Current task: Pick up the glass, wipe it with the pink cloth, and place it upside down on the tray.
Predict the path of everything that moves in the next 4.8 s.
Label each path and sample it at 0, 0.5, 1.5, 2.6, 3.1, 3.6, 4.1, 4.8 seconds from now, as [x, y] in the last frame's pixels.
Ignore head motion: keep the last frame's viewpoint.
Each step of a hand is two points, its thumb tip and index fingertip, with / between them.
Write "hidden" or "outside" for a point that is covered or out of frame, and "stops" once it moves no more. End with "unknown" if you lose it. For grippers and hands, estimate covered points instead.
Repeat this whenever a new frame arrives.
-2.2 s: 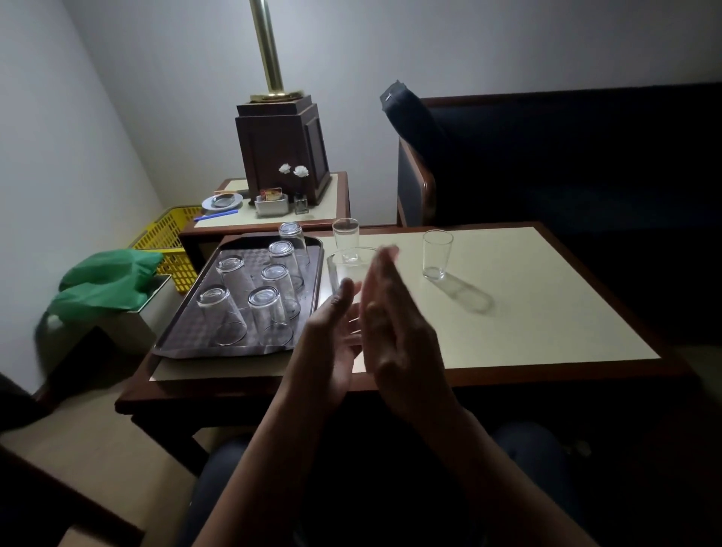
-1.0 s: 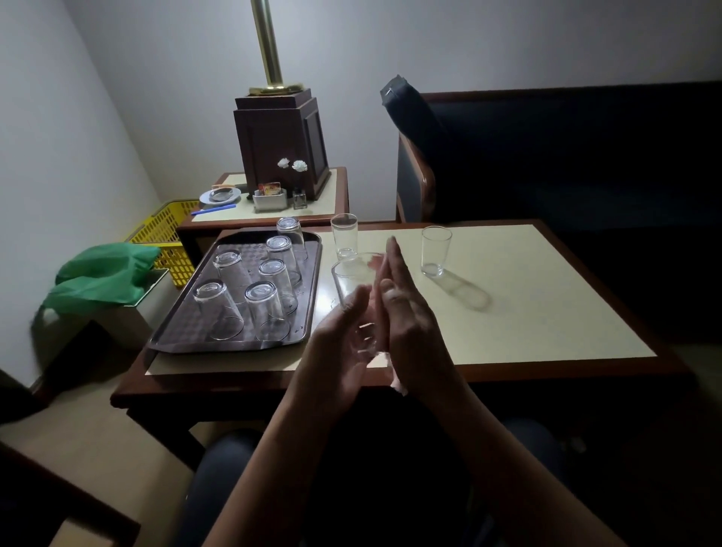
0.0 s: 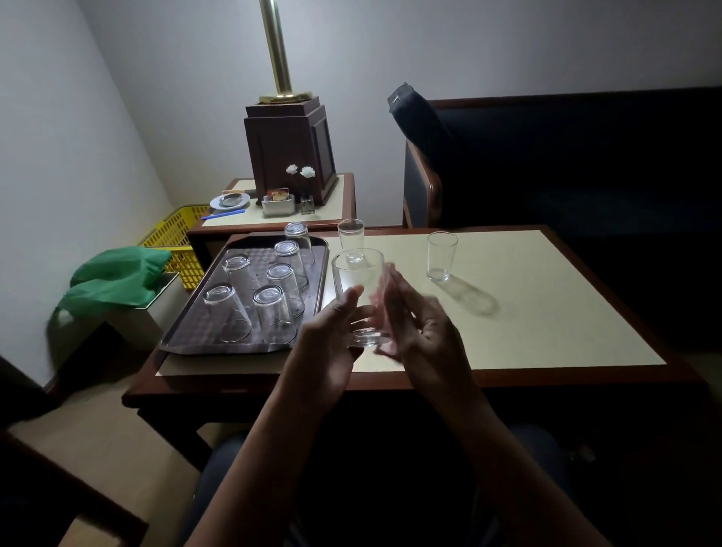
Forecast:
clear drinking glass: [361, 298] [362, 301] [362, 291] [351, 295] [279, 219] [241, 222] [255, 253] [255, 255]
pink cloth: [386, 305] [388, 294] [383, 345] [398, 334] [400, 311] [383, 289] [383, 292] [453, 255]
left hand: [359, 290]/[371, 292] [354, 293]/[359, 290] [383, 304]/[351, 276] [363, 323]/[354, 267] [285, 241]/[262, 215] [253, 236]/[239, 220] [270, 257]/[253, 244] [432, 273]/[414, 248]
right hand: [391, 290]/[386, 262] [405, 284]/[384, 273] [397, 317]/[392, 297] [389, 294]/[384, 294] [399, 279]/[392, 276] [392, 271]/[383, 264] [396, 281]/[384, 271] [469, 247]/[461, 233]

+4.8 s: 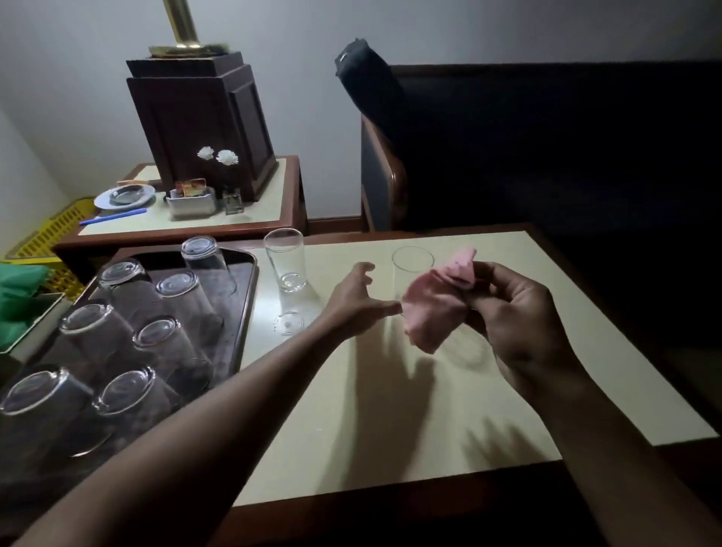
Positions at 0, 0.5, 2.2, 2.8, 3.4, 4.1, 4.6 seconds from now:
clear drinking glass: [412, 276] [406, 321] outside outside outside outside outside
pink cloth: [435, 301] [460, 275] [285, 545] outside outside outside outside
left hand: [401, 309]/[375, 269] [423, 345]/[408, 305] outside/[317, 516] [265, 545]/[298, 462] outside/[278, 432] outside/[277, 462] outside/[230, 473]
right hand: [460, 287]/[448, 267] [474, 278]/[465, 256] outside outside outside/[295, 519] outside outside

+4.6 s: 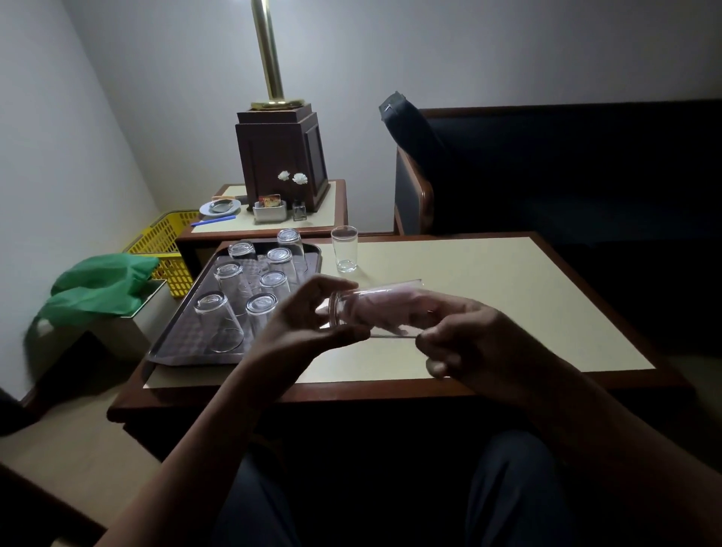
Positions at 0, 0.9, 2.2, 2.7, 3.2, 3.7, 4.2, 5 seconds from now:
clear drinking glass: [377, 309] [381, 328] [377, 352] [368, 347] [390, 344] [387, 342] [357, 309] [368, 307]
pink cloth: [378, 307] [381, 326] [382, 353] [439, 292] [398, 323] [400, 316] [404, 299] [390, 278]
left hand: [361, 338]/[353, 294] [361, 304]/[383, 323] [371, 385]/[368, 323] [367, 369]/[354, 327] [381, 360]/[377, 330] [381, 360]/[379, 324] [371, 340]/[342, 293] [355, 303]/[369, 300]
right hand: [420, 350]/[378, 312] [394, 367]/[359, 326] [408, 378]/[388, 352] [451, 311]/[427, 290] [404, 319]/[394, 295] [410, 309]/[398, 293] [407, 306]/[389, 315] [383, 286]/[381, 243]

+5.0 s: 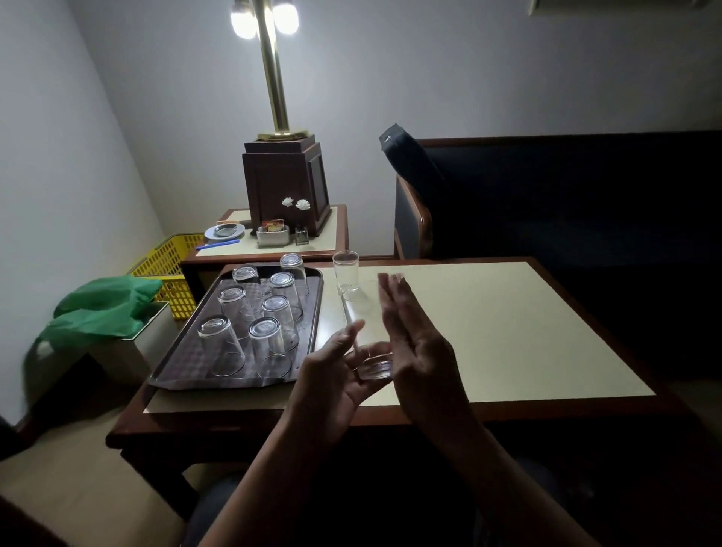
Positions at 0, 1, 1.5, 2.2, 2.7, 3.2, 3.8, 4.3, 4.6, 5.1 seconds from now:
clear drinking glass: [369, 333] [358, 355] [360, 349] [360, 337] [357, 347] [350, 324] [348, 323] [264, 235] [238, 214] [260, 259]
pink cloth: [390, 305] [374, 314] [379, 324] [377, 353] [373, 325] [387, 339] [384, 339] [356, 342] [360, 311] [368, 299]
left hand: [357, 328]/[370, 325] [343, 326]/[373, 329] [330, 328]/[352, 332] [364, 320]/[387, 336] [368, 335]/[371, 331] [359, 322]/[341, 325] [373, 340]/[344, 309] [281, 250]/[260, 224] [249, 225]/[221, 206] [270, 268]/[263, 256]
right hand: [383, 313]/[382, 271] [389, 333]/[383, 304] [384, 331]/[378, 312] [384, 343]/[377, 323] [377, 322]/[373, 288] [385, 355]/[375, 325] [384, 342]/[371, 312] [367, 324]/[350, 314] [371, 295]/[358, 289] [381, 296]/[367, 283]

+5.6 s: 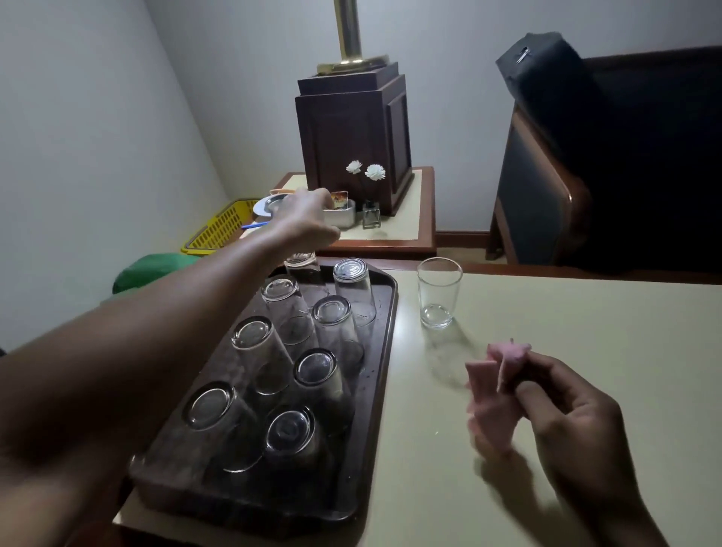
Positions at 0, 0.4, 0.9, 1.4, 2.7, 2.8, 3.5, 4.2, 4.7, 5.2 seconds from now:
clear drinking glass: [439, 292] [443, 292] [532, 397] outside outside outside outside outside outside outside
pink cloth: [496, 392] [553, 410] [664, 453] outside outside outside outside outside outside outside
left hand: [330, 235]/[332, 210] [462, 306]/[434, 266] [568, 397]/[515, 344] outside/[552, 531] outside outside outside outside/[482, 535] outside/[480, 537] outside/[464, 537]
right hand: [522, 385]/[497, 359] [588, 406]/[570, 372] [677, 441]/[656, 423] outside outside unknown

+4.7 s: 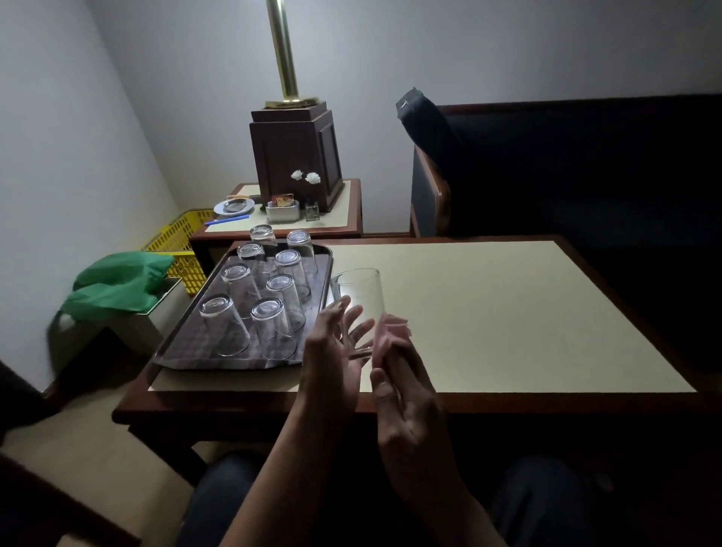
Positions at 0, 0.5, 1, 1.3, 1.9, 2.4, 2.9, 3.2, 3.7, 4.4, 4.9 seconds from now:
clear drinking glass: [360, 312] [356, 316] [354, 313] [360, 324] [370, 338] [381, 354] [386, 339] [380, 348] [382, 333] [361, 324] [371, 339]
pink cloth: [390, 337] [384, 337] [382, 330] [392, 349] [376, 350] [360, 352] [359, 332] [374, 337] [364, 329] [387, 328] [395, 316]
left hand: [345, 303]/[356, 300] [336, 305]/[351, 303] [348, 310]/[358, 309] [360, 331]/[351, 315] unknown
right hand: [376, 371]/[364, 345] [377, 360]/[359, 337] [374, 353]/[359, 320] [400, 342]/[418, 319] unknown

